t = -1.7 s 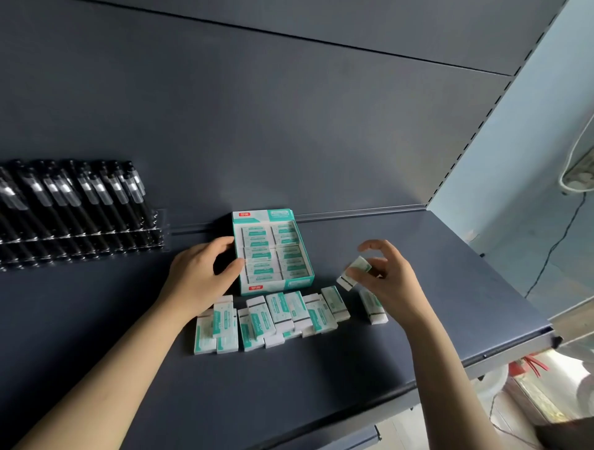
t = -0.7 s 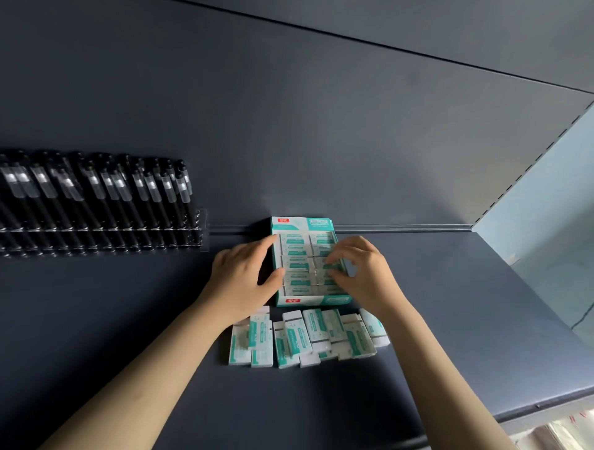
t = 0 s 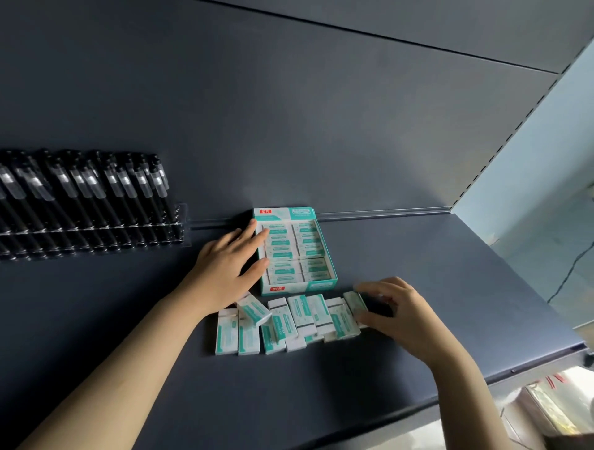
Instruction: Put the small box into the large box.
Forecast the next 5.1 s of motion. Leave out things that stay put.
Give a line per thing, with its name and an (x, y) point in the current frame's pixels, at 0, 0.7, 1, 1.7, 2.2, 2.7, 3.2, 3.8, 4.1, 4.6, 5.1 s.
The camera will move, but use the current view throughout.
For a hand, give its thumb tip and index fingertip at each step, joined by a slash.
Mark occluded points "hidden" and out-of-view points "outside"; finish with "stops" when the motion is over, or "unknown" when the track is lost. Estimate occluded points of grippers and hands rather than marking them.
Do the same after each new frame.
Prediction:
small white and teal eraser box: (355, 306) (356, 261) (316, 260) (278, 265) (283, 267) stops
small white and teal eraser box: (404, 317) (404, 317) (404, 317) (404, 317) (404, 317) (406, 323) (358, 268) (314, 259) (316, 262) stops
left hand: (265, 258)/(266, 223) (267, 257)/(266, 223) (266, 257)/(267, 223) (265, 256)/(262, 218) (268, 248)/(260, 217) (269, 247)/(258, 219) (268, 247)/(257, 217) (268, 249)/(259, 217) (269, 250)/(259, 218) (269, 249)/(260, 217) (257, 239)/(259, 222)
right hand: (355, 315)/(352, 289) (354, 264)/(365, 254) (317, 267)/(323, 262) (284, 271)/(282, 266) (293, 269)/(290, 246) (388, 306)/(394, 298) (365, 259)/(370, 258) (327, 260)/(322, 249) (329, 260)/(324, 246) (318, 264)/(314, 256) (251, 322)/(258, 301)

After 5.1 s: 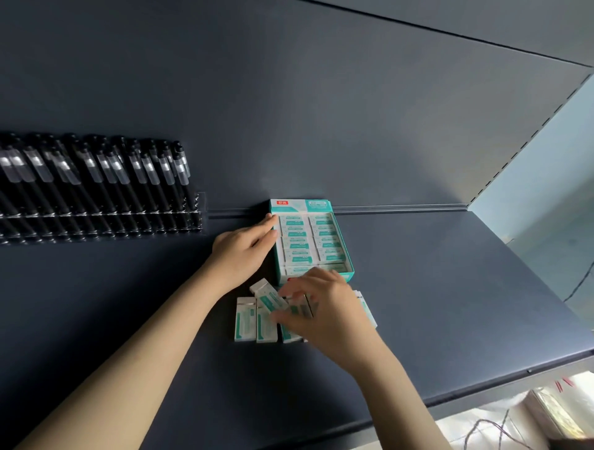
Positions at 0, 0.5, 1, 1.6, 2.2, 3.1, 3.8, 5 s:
small white and teal eraser box: (269, 297) (270, 292) (317, 263) (301, 270) stops
small white and teal eraser box: (367, 311) (367, 311) (367, 311) (367, 311) (367, 311) (359, 268) (334, 261) (336, 267)
left hand: (274, 230)/(276, 213) (273, 229)/(276, 214) (276, 234)/(274, 210) (284, 242)/(276, 208) (287, 249)/(276, 206) (292, 253)/(275, 206) stops
right hand: (269, 311)/(276, 291) (282, 304)/(279, 282) (329, 263)/(323, 249) (317, 267)/(299, 260) (360, 298)/(356, 280) (361, 257)/(359, 251) (335, 255)/(325, 254) (360, 305)/(365, 293)

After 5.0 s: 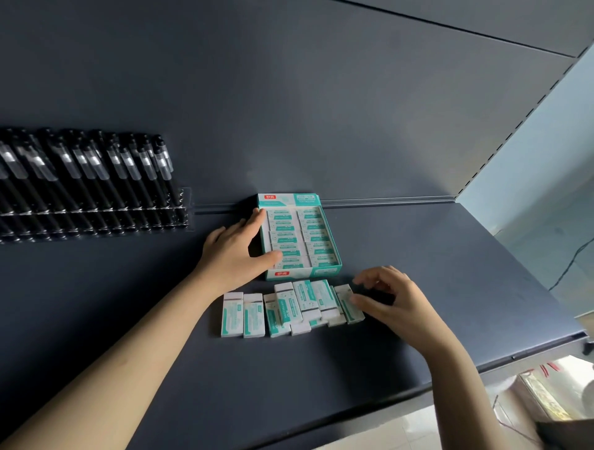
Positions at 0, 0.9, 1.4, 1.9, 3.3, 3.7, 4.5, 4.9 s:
small white and teal eraser box: (349, 303) (347, 244) (289, 217) (281, 213) stops
small white and teal eraser box: (324, 296) (324, 296) (324, 296) (324, 296) (344, 298) (336, 232) (309, 211) (310, 211)
left hand: (279, 249)/(263, 203) (278, 243)/(263, 201) (272, 234)/(263, 204) stops
right hand: (348, 298)/(353, 286) (369, 240)/(357, 246) (301, 208)/(298, 217) (288, 212)/(292, 205) (337, 294)/(341, 285) (340, 243)/(349, 225) (316, 215)/(312, 206) (319, 216)/(314, 207)

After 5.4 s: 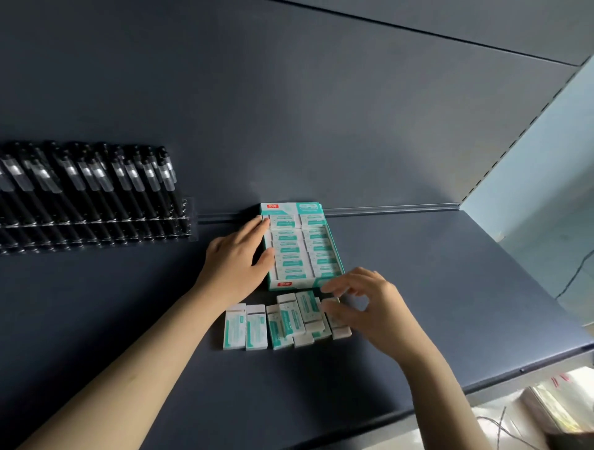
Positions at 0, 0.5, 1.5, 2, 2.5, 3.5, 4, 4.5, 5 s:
small white and teal eraser box: (309, 310) (323, 315) (287, 233) stops
small white and teal eraser box: (321, 323) (321, 323) (321, 323) (321, 323) (318, 314) (318, 232) stops
small white and teal eraser box: (337, 318) (337, 318) (337, 318) (337, 318) (337, 318) (337, 318) (337, 318) (337, 318) (366, 297)
right hand: (324, 304)/(321, 288) (322, 323)/(325, 299) (289, 231)/(297, 217) (307, 255)/(306, 243) (322, 321)/(316, 294) (328, 235)/(323, 225) (320, 234)/(316, 226) (350, 277)/(355, 270) (357, 292)/(357, 278)

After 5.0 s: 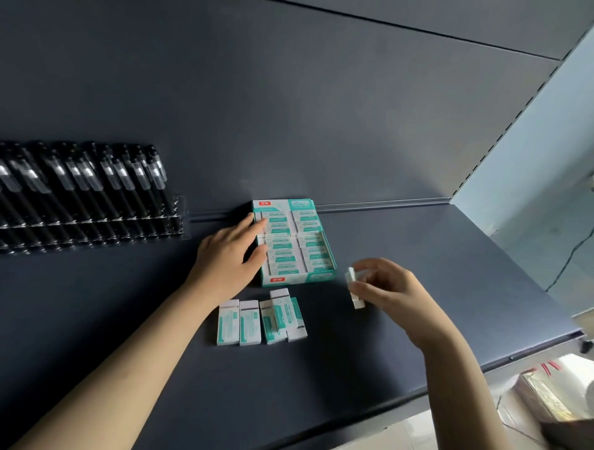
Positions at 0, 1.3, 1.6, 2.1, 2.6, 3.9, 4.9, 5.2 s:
small white and teal eraser box: (355, 288) (278, 243) stops
small white and teal eraser box: (284, 310) (284, 310) (284, 310) (286, 308) (293, 307) (316, 239) stops
small white and teal eraser box: (296, 322) (296, 322) (296, 322) (296, 322) (296, 322) (296, 322) (307, 311) (310, 249)
left hand: (265, 243)/(266, 214) (256, 235)/(261, 210) (261, 241)/(264, 215) (261, 240)/(268, 240) stops
right hand: (349, 286)/(349, 271) (283, 245)/(280, 239) (283, 248)/(280, 237) (284, 306)/(287, 296) (293, 315)/(292, 292) (316, 241)/(308, 234) (304, 312)/(317, 293) (313, 254)/(317, 239)

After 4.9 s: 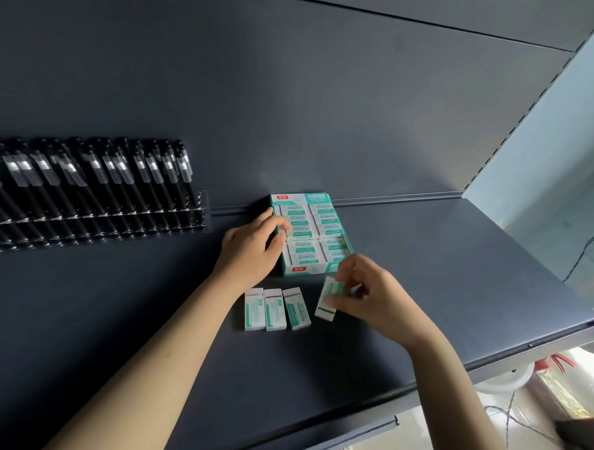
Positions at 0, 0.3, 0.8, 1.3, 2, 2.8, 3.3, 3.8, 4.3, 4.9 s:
small white and teal eraser box: (329, 299) (331, 239) (305, 245) stops
small white and teal eraser box: (296, 308) (296, 308) (296, 308) (296, 308) (299, 305) (310, 291) (336, 240) stops
small white and teal eraser box: (275, 310) (275, 310) (275, 310) (275, 310) (275, 310) (275, 310) (275, 310) (275, 310) (283, 303) (304, 299)
right hand: (326, 299)/(339, 281) (334, 244)/(337, 229) (309, 249)/(312, 232) (307, 248)/(308, 237) (302, 312)/(298, 284) (321, 299)/(320, 280) (342, 244)/(338, 232) (334, 255)/(334, 240) (289, 307)/(280, 287) (318, 293)/(307, 286)

